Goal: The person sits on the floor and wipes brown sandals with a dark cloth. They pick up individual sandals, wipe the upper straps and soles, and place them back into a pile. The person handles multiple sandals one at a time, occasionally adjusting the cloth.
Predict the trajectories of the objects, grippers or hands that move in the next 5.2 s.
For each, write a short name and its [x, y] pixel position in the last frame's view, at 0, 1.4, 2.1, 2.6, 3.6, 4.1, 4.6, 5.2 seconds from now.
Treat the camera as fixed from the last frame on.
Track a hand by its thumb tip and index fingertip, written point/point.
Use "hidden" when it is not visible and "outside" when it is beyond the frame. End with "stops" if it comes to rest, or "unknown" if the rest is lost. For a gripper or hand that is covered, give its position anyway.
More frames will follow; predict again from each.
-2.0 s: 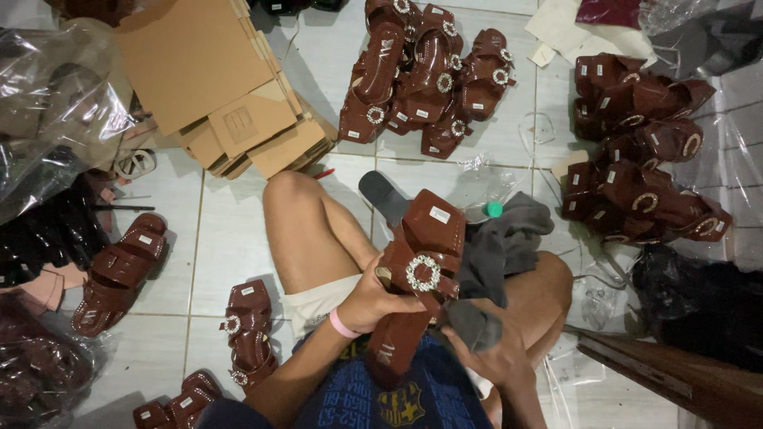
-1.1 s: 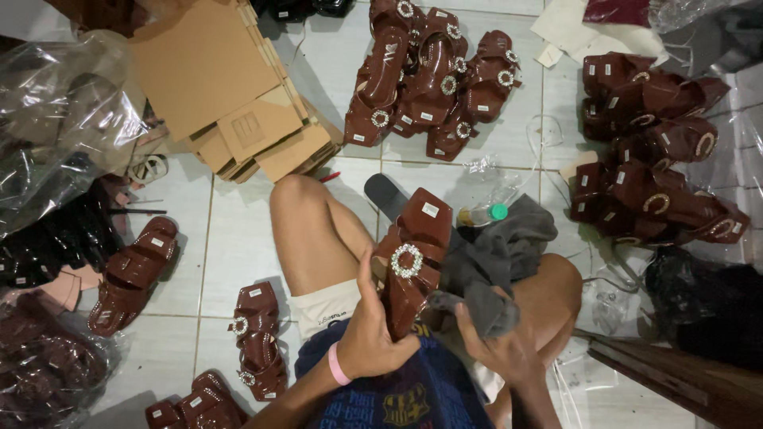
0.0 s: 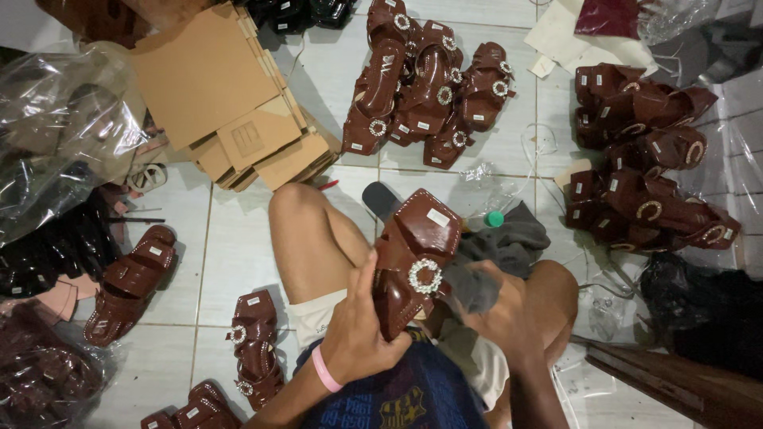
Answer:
brown sandal with rhinestone buckle: [414, 265] [421, 254] [435, 262] [428, 256] [423, 243] [422, 246] [419, 255] [427, 241]
left hand: [403, 328]/[366, 250] [411, 325]/[385, 244] [424, 317]/[415, 259] [411, 310]/[408, 255] [405, 308]/[400, 248] [404, 308]/[400, 249] [402, 316]/[406, 242] [399, 311]/[411, 242]
right hand: [455, 293]/[459, 283] [431, 321]/[443, 307] [429, 316]/[436, 305] [462, 301]/[468, 281] [433, 331]/[441, 301] [432, 334]/[440, 300] [455, 291]/[460, 279] [422, 305]/[431, 300]

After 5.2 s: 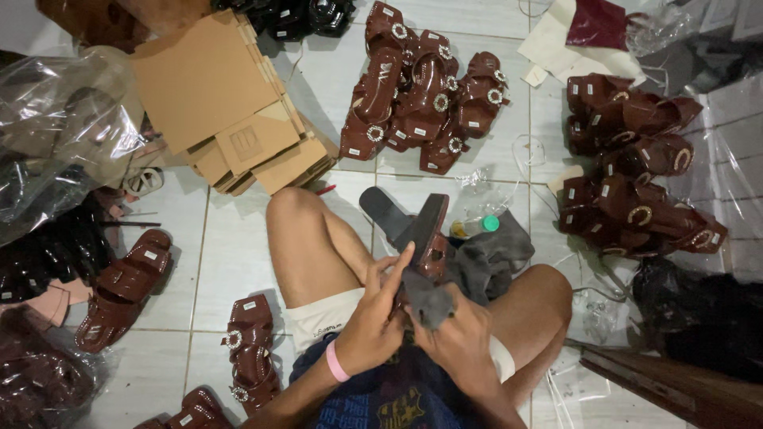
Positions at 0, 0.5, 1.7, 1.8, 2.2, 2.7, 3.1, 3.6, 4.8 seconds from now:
brown sandal with rhinestone buckle: [424, 244] [413, 262] [419, 282] [416, 278] [409, 270] [411, 266] [409, 268] [420, 264] [417, 259]
left hand: [397, 314]/[409, 245] [406, 318]/[402, 245] [396, 330]/[411, 258] [400, 327]/[407, 255] [403, 318]/[399, 248] [406, 314]/[394, 248] [402, 316]/[394, 250] [394, 317]/[404, 257] [391, 311]/[406, 245]
right hand: [420, 308]/[428, 303] [449, 299]/[454, 286] [437, 309]/[449, 292] [440, 317]/[450, 302] [430, 324]/[441, 307] [420, 325]/[428, 312] [426, 325]/[433, 315] [417, 312]/[429, 296] [418, 314]/[427, 305]

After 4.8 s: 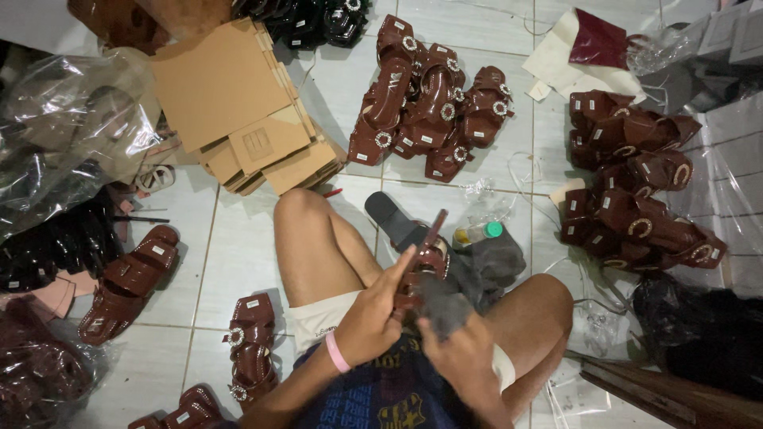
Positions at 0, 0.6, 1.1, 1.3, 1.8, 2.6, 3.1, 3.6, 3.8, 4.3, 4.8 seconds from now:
brown sandal with rhinestone buckle: [422, 260] [428, 253] [418, 251] [413, 254] [415, 252] [408, 262] [403, 280] [392, 293] [394, 296] [396, 294] [392, 291]
dark gray cloth: [472, 276] [470, 278] [466, 278] [468, 279] [467, 279] [472, 279] [474, 286] [480, 286] [476, 289] stops
left hand: [395, 311]/[411, 246] [396, 313]/[412, 245] [394, 306]/[404, 237] [394, 306]/[400, 236] [398, 301]/[399, 234] [407, 306]/[403, 251] [405, 315]/[409, 281] [398, 313]/[416, 311] [395, 312]/[414, 309] [396, 319]/[416, 317] [397, 320]/[408, 299]
right hand: [421, 315]/[430, 307] [413, 319]/[425, 317] [414, 316]/[425, 312] [415, 317]/[425, 314] [418, 319]/[428, 314] [436, 298]/[442, 287] [425, 342]/[435, 328] [465, 326]/[467, 312] [440, 330]/[446, 319] [428, 344]/[442, 331] [422, 346]/[440, 329]

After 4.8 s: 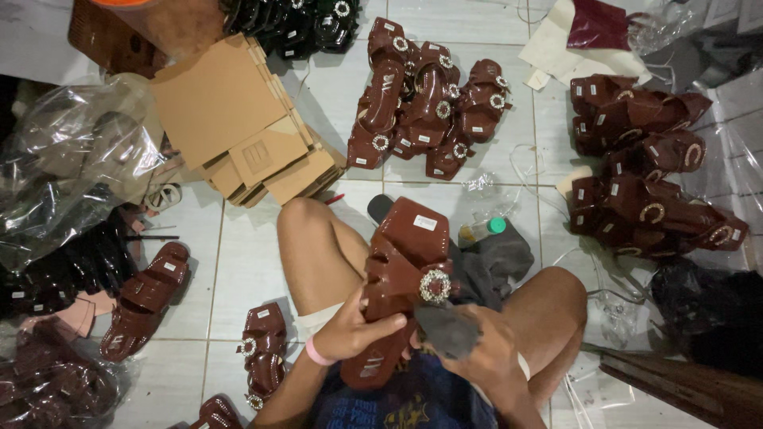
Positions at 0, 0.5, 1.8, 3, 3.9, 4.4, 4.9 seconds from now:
brown sandal with rhinestone buckle: [396, 292] [397, 304] [398, 300] [362, 261] [397, 225] stops
brown sandal with rhinestone buckle: [379, 209] [379, 209] [379, 209] [379, 209] [407, 204] [243, 244] [95, 296]
dark gray cloth: [477, 286] [485, 278] [469, 286] [564, 312] [509, 271] [503, 269] [498, 271]
clear plastic bottle with green cap: [482, 231] [482, 231] [482, 231] [482, 231] [482, 231] [482, 231] [555, 227]
left hand: [402, 321]/[412, 299] [383, 309]/[410, 313] [388, 290]/[410, 299] [372, 285]/[341, 249] [429, 227]/[417, 184] [308, 202]/[400, 206] [303, 217]/[410, 198]
right hand: [430, 346]/[447, 328] [452, 306]/[459, 291] [415, 350]/[426, 336] [660, 336]/[660, 338] [485, 233]/[502, 224] [502, 215]/[513, 219] [532, 272]/[573, 240]

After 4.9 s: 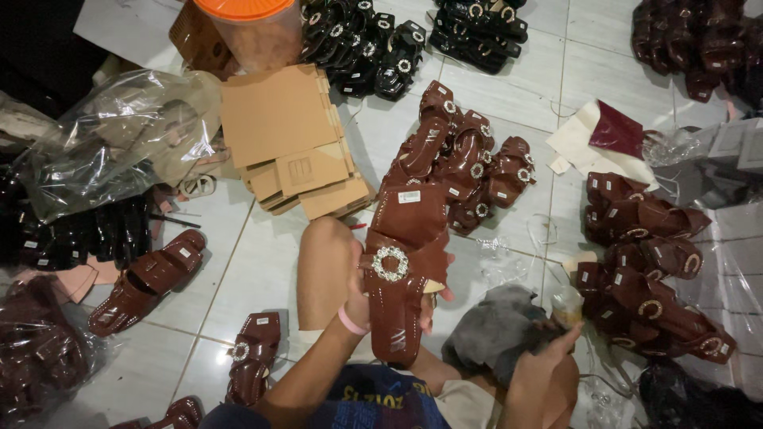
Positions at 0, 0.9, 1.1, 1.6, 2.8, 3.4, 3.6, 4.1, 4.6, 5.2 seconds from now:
brown sandal with rhinestone buckle: [403, 272] [420, 309] [429, 325] [454, 320] [474, 331] [497, 335] [505, 339] [483, 339] [505, 333] [502, 332]
dark gray cloth: [501, 334] [499, 329] [507, 333] [506, 344] [496, 338] [502, 331] [501, 336] [498, 339] [496, 340] [490, 345]
clear plastic bottle with green cap: [565, 304] [486, 280] stops
left hand: [346, 240]/[444, 246] [387, 280]/[442, 307] [395, 294]/[450, 336] [383, 305]/[437, 352] [372, 299]/[432, 356] [373, 288]/[444, 342] [376, 288]/[447, 346] [375, 296]/[426, 335] [378, 295]/[425, 349] [372, 279]/[434, 322]
right hand: [533, 343]/[577, 320] [500, 301]/[510, 294] [508, 336]/[499, 335] [495, 381]/[504, 362] [474, 371]/[487, 351] [464, 363]/[478, 346] [471, 366]/[485, 347] [447, 389]/[463, 362] [438, 385]/[464, 361] [420, 395]/[440, 371]

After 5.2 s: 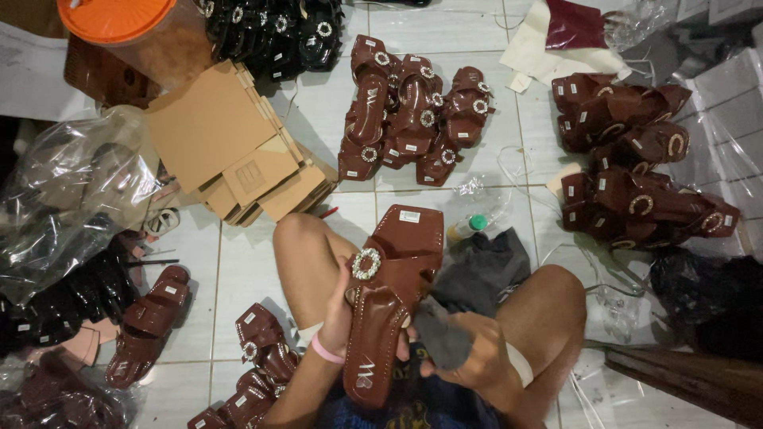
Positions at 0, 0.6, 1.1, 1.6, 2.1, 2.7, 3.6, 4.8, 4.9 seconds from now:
brown sandal with rhinestone buckle: [389, 304] [391, 256] [345, 285] [290, 307] [287, 357] [329, 389] [336, 388] [355, 297] [359, 299]
dark gray cloth: [470, 292] [466, 287] [438, 297] [414, 289] [343, 329] [360, 322] [375, 306] [431, 277] [429, 272]
left hand: [338, 261]/[413, 284] [327, 209]/[355, 197] [308, 253]/[347, 254] [235, 277]/[308, 284] [230, 329]/[296, 334] [284, 363]/[336, 383] [294, 360]/[344, 386] [335, 296]/[359, 275] [362, 298]/[367, 279]
right hand: [412, 361]/[426, 332] [409, 336]/[422, 326] [356, 339]/[361, 319] [346, 325]/[347, 302] [315, 386]/[314, 351] [333, 404]/[333, 374] [345, 390]/[351, 358] [441, 301]/[458, 283] [429, 297]/[439, 277]

